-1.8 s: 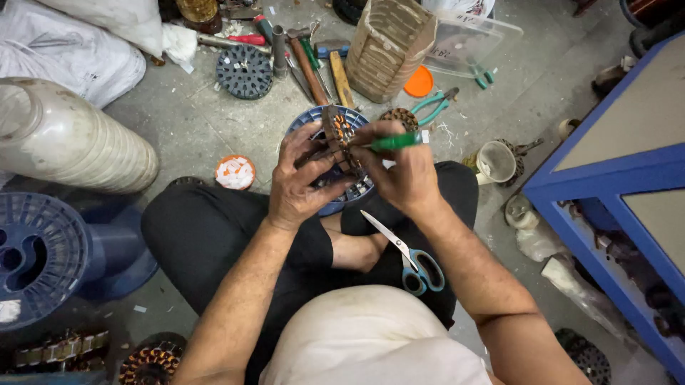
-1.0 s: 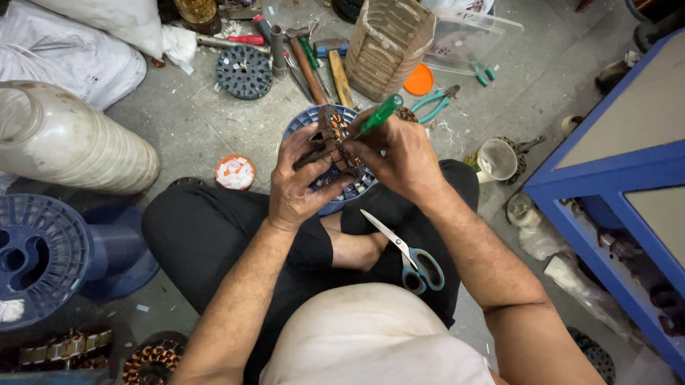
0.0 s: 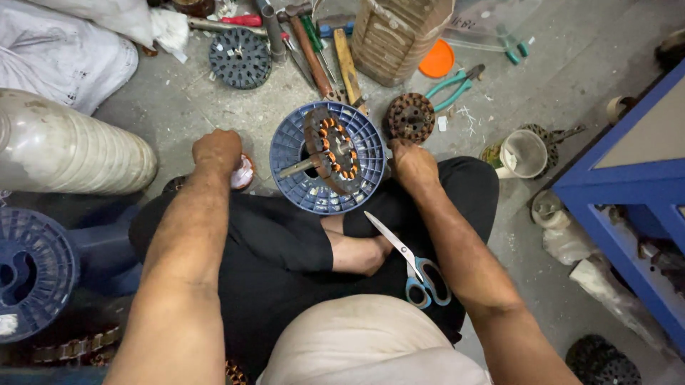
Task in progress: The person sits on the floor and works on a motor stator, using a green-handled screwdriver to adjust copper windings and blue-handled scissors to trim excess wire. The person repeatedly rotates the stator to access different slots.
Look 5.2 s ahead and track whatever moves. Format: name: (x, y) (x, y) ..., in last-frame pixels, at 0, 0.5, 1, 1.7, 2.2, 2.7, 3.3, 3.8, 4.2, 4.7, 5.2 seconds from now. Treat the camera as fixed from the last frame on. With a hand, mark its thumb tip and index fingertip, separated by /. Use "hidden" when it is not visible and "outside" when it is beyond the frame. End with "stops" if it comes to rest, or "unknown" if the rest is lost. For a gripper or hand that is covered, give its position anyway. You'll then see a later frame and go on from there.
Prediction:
green-handled screwdriver: (393, 153) (389, 167) stops
blue-handled scissors: (411, 259) (411, 259) (411, 259) (398, 243) (407, 247) (436, 226) (394, 239) (393, 239) (406, 206) (382, 246) (381, 246)
small white insulation paper piece: hidden hidden hidden hidden (280, 207) (344, 259) (370, 271) (369, 264) (372, 239) (363, 194) (362, 192)
left hand: (233, 159)/(232, 147) (226, 156)/(225, 149) (249, 167)/(245, 157) (271, 179)/(273, 173) (278, 210)/(277, 192) (343, 264)/(347, 239) (365, 279)/(363, 267) (366, 270)/(362, 258) (366, 245)/(366, 234) (358, 201)/(359, 189) (358, 199)/(357, 188)
right hand: (395, 158)/(392, 146) (397, 213)/(398, 202) (397, 236)/(398, 224) (402, 255)/(399, 242) (422, 280)/(417, 252) (420, 283)/(431, 222) (379, 277)/(392, 224) (374, 265)/(402, 210) (381, 251)/(404, 195) (379, 304)/(381, 233) (369, 304)/(378, 231)

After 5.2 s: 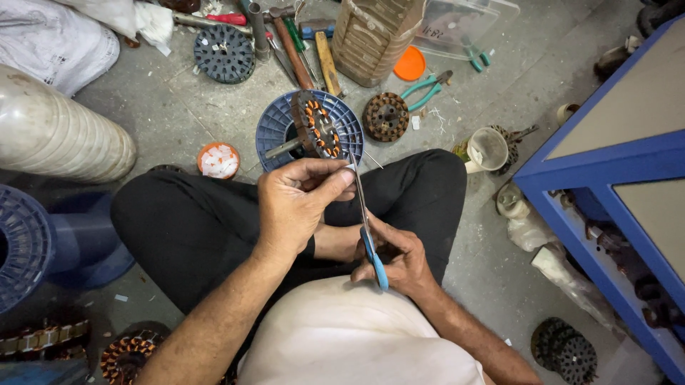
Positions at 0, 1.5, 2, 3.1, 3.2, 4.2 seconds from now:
blue-handled scissors: (366, 227) (360, 213) stops
small white insulation paper piece: (350, 168) (328, 172) hidden hidden hidden hidden
left hand: (346, 175)/(345, 164) (315, 173)/(315, 163) (307, 149)/(297, 97) (314, 156)/(298, 102) stops
right hand: (355, 283)/(364, 211) (341, 180)/(336, 166) (337, 154)/(329, 132) (334, 153)/(325, 133) (334, 151)/(325, 131) (331, 155)/(326, 137)

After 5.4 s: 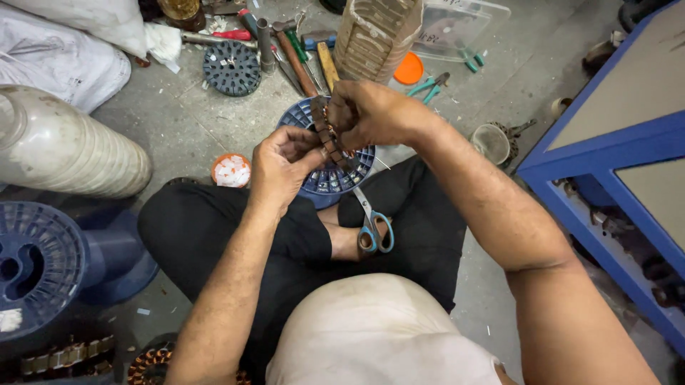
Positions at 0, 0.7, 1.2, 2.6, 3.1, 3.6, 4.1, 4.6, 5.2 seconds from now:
green-handled screwdriver: (382, 163) (397, 143) (405, 134) (407, 175) (394, 167) (387, 163) (383, 149) (389, 117) (389, 117)
left hand: (325, 151)/(316, 139) (358, 180)/(320, 93) (336, 171)/(333, 109) (334, 159)/(332, 118) (335, 160)/(332, 117) (351, 177)/(326, 145) (349, 179)/(336, 153) stops
right hand: (342, 143)/(341, 119) (376, 151)/(380, 150) (393, 152)/(404, 140) (364, 163)/(377, 164) (357, 161)/(365, 157) (351, 153)/(365, 136) (352, 150)/(364, 134) (353, 144)/(368, 110) (354, 144)/(367, 115)

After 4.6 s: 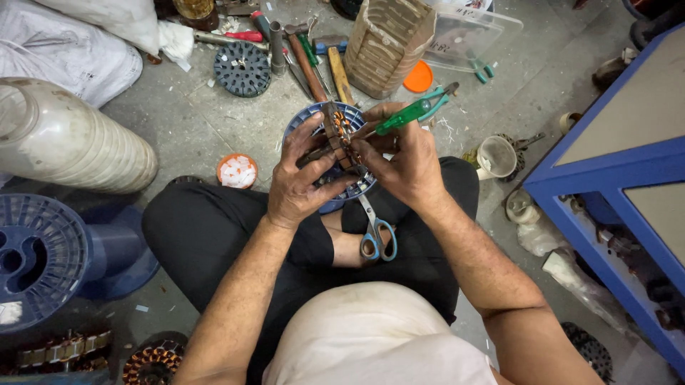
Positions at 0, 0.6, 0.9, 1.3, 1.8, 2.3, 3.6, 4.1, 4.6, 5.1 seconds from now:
green-handled screwdriver: (395, 121) (395, 120) (388, 124) (403, 116) (392, 143) (381, 169) stops
blue-handled scissors: (374, 221) (374, 221) (374, 221) (374, 221) (374, 221) (372, 221) (422, 188) (408, 213) (409, 200) (382, 225)
small white insulation paper piece: hidden hidden hidden hidden hidden hidden (377, 216) (377, 231) (373, 226) (364, 174)
left hand: (356, 182)/(344, 154) (357, 183)/(344, 153) (356, 179)/(343, 148) (240, 142)/(234, 138) (236, 153)/(237, 153) (238, 139)/(234, 138) (372, 221)/(368, 216) (377, 236)/(376, 225) (375, 234)/(371, 224) (359, 179)/(359, 172)
right hand: (358, 146)/(374, 113) (358, 146)/(373, 117) (353, 144)/(367, 122) (404, 147)/(406, 128) (379, 164)/(378, 149) (369, 219)/(375, 207) (389, 238)/(399, 184) (385, 239)/(391, 190) (382, 232)/(399, 183) (376, 277)/(378, 207)

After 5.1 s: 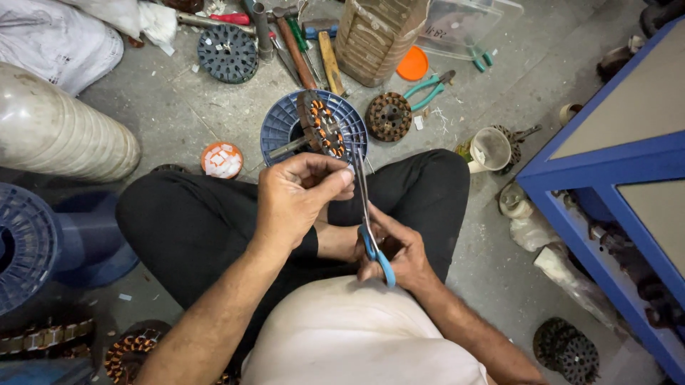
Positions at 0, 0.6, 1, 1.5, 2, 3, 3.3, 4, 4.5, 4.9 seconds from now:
blue-handled scissors: (367, 224) (365, 223) (365, 224) (376, 216) (360, 204) stops
small white insulation paper piece: (350, 169) (350, 167) (348, 169) (331, 177) (328, 175) hidden hidden hidden (331, 143) hidden
left hand: (345, 174)/(345, 167) (344, 171)/(344, 165) (345, 173)/(344, 166) (326, 180)/(325, 173) (321, 179)/(321, 173) (317, 156)/(310, 110) (318, 155)/(311, 111) (321, 162)/(310, 109) (315, 157)/(296, 123) (315, 153)/(312, 142)
right hand: (360, 276)/(366, 203) (353, 278)/(364, 202) (351, 273)/(364, 203) (365, 234)/(375, 197) (367, 187)/(362, 174) (343, 158)/(334, 138) (343, 158)/(334, 138) (341, 154)/(331, 135) (344, 150)/(339, 136) (336, 148)/(334, 136)

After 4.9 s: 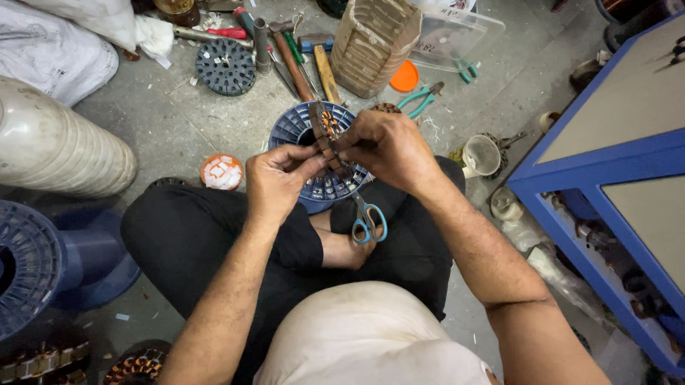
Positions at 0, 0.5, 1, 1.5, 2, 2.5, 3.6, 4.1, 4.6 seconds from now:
green-handled screwdriver: hidden hidden hidden hidden (402, 143) (398, 189) (407, 188) stops
left hand: (321, 161)/(318, 151) (322, 153)/(314, 143) (336, 171)/(304, 98) (355, 180)/(322, 107) (325, 165)/(329, 113) (330, 162)/(333, 119) (328, 163)/(331, 123) stops
right hand: (344, 155)/(342, 144) (344, 150)/(342, 127) (375, 166)/(381, 153) (360, 156)/(363, 155) (386, 155)/(399, 144) (357, 174)/(383, 168) (364, 173)/(384, 170) (361, 171)/(379, 173) (359, 171)/(375, 178)

